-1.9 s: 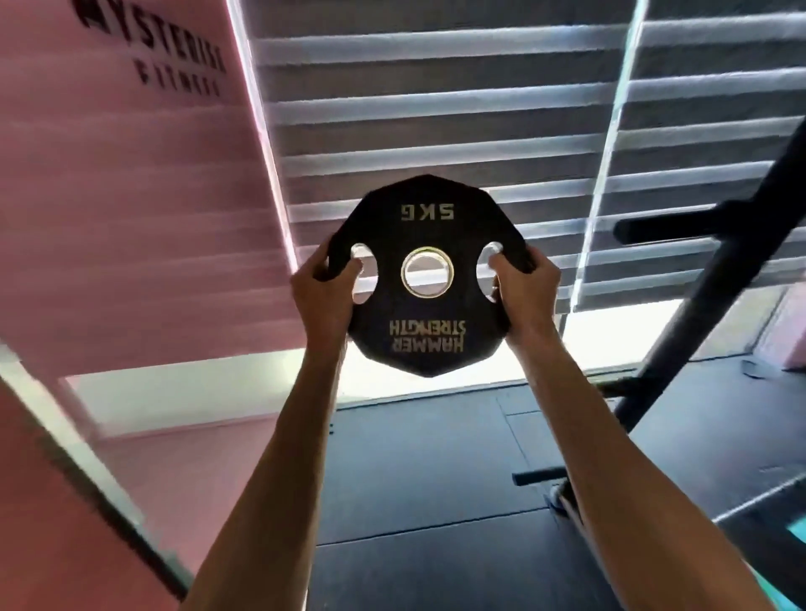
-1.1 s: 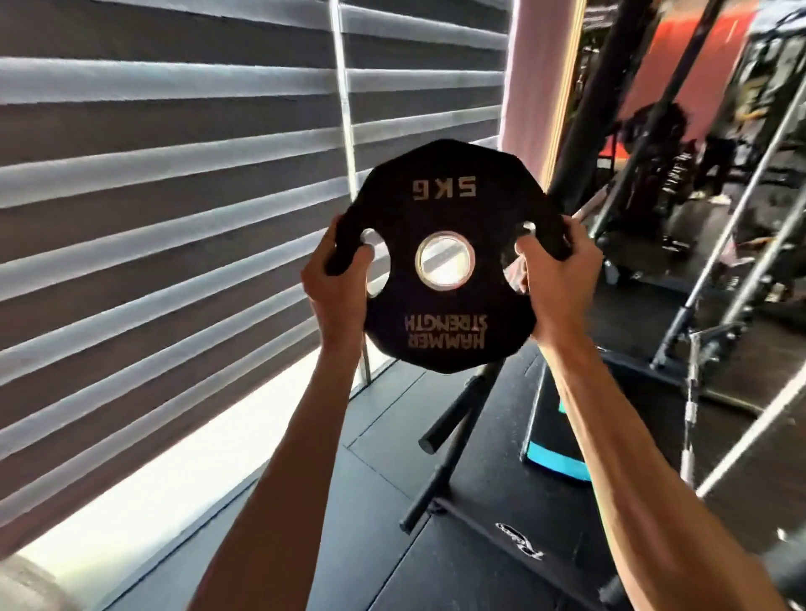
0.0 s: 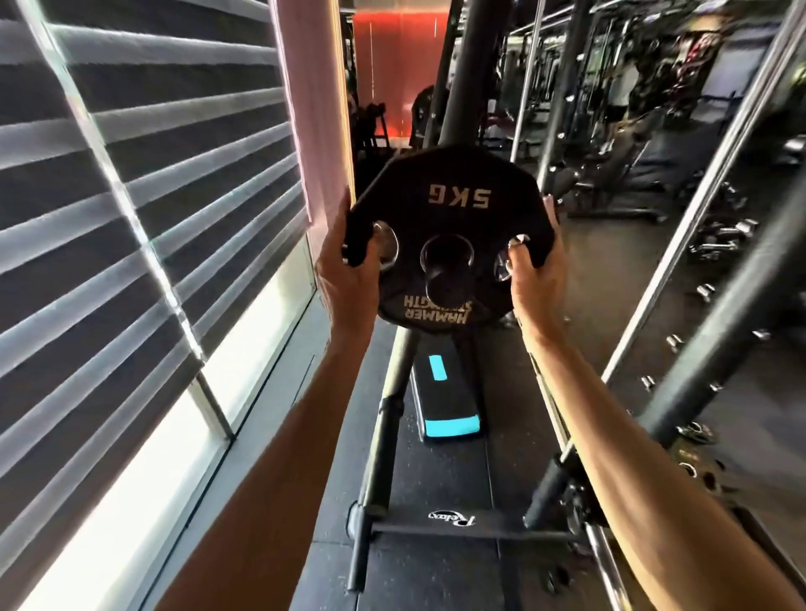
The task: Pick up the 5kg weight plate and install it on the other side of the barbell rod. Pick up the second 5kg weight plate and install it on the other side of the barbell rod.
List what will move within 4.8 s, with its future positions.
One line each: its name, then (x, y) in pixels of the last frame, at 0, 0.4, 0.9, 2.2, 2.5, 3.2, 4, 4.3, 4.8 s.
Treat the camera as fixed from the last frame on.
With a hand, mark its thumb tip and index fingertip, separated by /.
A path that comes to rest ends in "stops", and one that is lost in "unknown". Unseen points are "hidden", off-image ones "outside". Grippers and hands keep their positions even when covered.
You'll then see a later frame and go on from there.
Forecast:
black 5kg weight plate: (448, 242) (444, 217) (452, 183) stops
black 5kg weight plate: (691, 472) (691, 472) (691, 472) (691, 472) (691, 472) (691, 472) (689, 468) (685, 471) (741, 459)
left hand: (376, 231)/(343, 194) (385, 206)/(359, 174) (385, 269)/(373, 268) outside outside outside (670, 468)/(649, 462) (658, 465)/(646, 464) (712, 464)/(699, 464)
right hand: (511, 238)/(542, 199) (496, 215)/(527, 192) (483, 286)/(498, 286) unknown

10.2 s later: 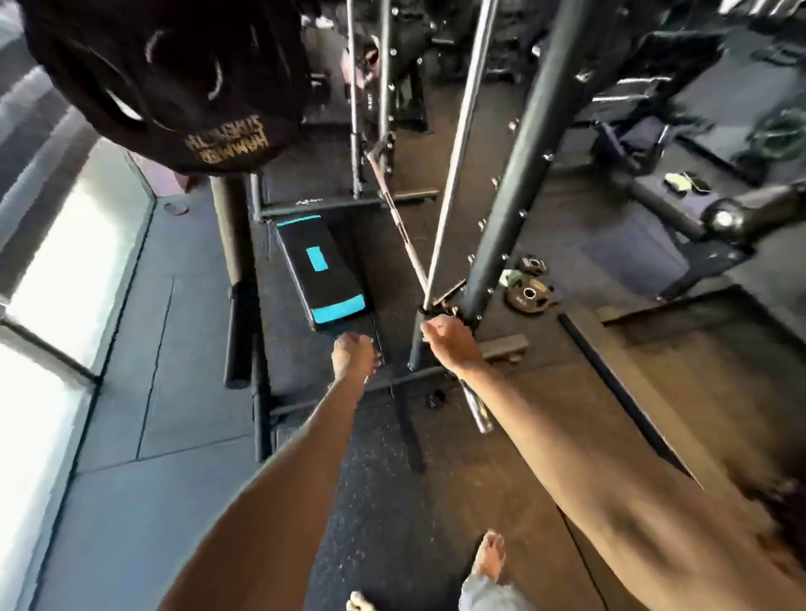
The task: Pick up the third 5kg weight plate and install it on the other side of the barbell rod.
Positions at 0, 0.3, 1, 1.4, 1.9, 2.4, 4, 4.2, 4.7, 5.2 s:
black 5kg weight plate: (530, 294) (530, 294) (530, 294) (530, 294) (530, 294) (530, 294) (546, 270) (563, 243) (614, 204) (636, 221)
left hand: (364, 340)/(374, 345) (489, 386)/(495, 396) (618, 367)/(607, 371) (629, 312)/(622, 320) (616, 248)/(613, 254) (576, 242)/(572, 247) (530, 266)/(522, 269) (550, 237)/(540, 243) (602, 205)/(600, 207) (619, 241)/(628, 237)
right hand: (422, 322)/(427, 344) (536, 392)/(536, 407) (662, 386)/(662, 400) (669, 322)/(670, 334) (640, 263)/(642, 270) (607, 254)/(607, 262) (562, 270)/(566, 275) (581, 242)/(584, 250) (629, 195)/(632, 205) (636, 183)/(638, 198)

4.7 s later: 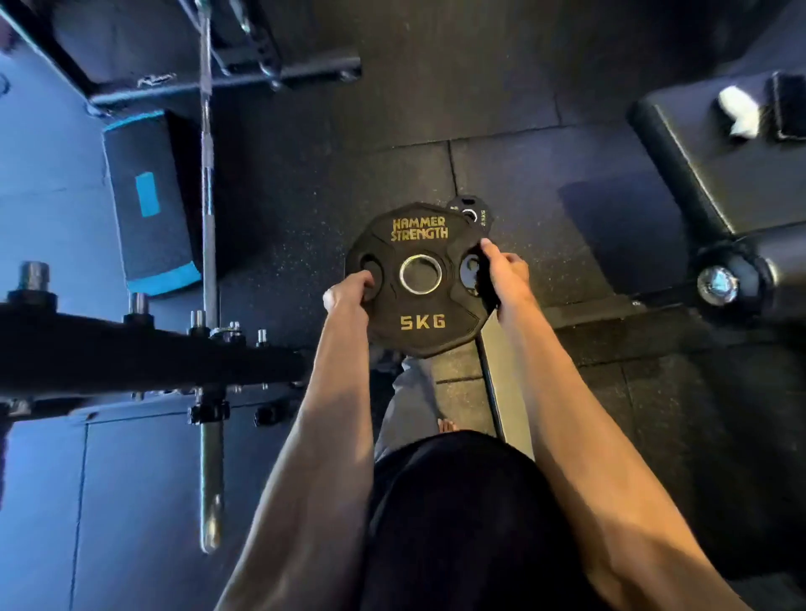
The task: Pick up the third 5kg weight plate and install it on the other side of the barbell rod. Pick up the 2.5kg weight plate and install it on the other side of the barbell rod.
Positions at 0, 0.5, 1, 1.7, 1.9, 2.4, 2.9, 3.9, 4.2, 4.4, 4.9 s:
black 5kg weight plate: (421, 276) (159, 561) outside hidden hidden hidden hidden hidden hidden hidden hidden
left hand: (377, 284)/(373, 289) (109, 600)/outside unknown
right hand: (481, 241)/(485, 264) (205, 434)/(256, 438) outside unknown

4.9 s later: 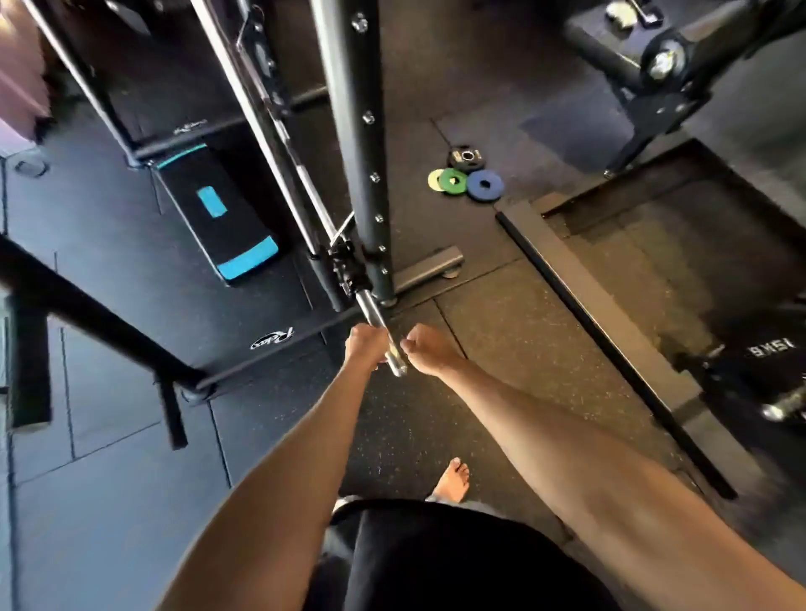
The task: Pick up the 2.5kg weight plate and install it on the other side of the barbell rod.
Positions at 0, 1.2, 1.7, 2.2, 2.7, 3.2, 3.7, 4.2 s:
small black 2.5kg weight plate: (467, 157) (467, 157) (467, 157) (467, 157) (467, 157) (467, 157) (468, 158) (481, 128)
left hand: (383, 336)/(388, 348) (507, 163)/(501, 172) (509, 93)/(502, 104) (493, 72)/(489, 82) (478, 88)/(476, 98) (464, 144)/(459, 151) (456, 152)/(450, 163) (470, 118)/(467, 127)
right hand: (400, 340)/(417, 354) (545, 170)/(548, 184) (538, 105)/(538, 115) (516, 71)/(517, 80) (502, 93)/(506, 99) (482, 148)/(484, 151) (478, 154)/(482, 164) (502, 115)/(514, 126)

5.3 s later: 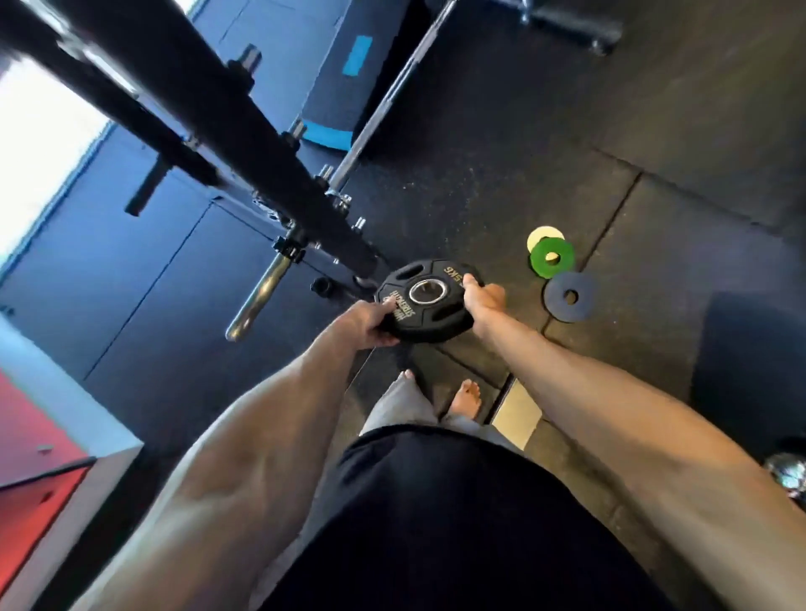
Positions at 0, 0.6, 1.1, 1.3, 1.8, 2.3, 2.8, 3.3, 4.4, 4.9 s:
small black 2.5kg weight plate: (427, 297) (179, 379) (21, 358) outside outside outside outside outside outside outside
left hand: (400, 303)/(398, 314) (159, 407)/(165, 416) outside/(24, 385) outside outside outside outside outside outside (30, 305)/(52, 291)
right hand: (465, 277)/(475, 295) (181, 336)/(226, 335) (15, 314)/(60, 313) (1, 285)/(35, 288) outside outside outside outside outside/(10, 185) (48, 357)/(27, 374)

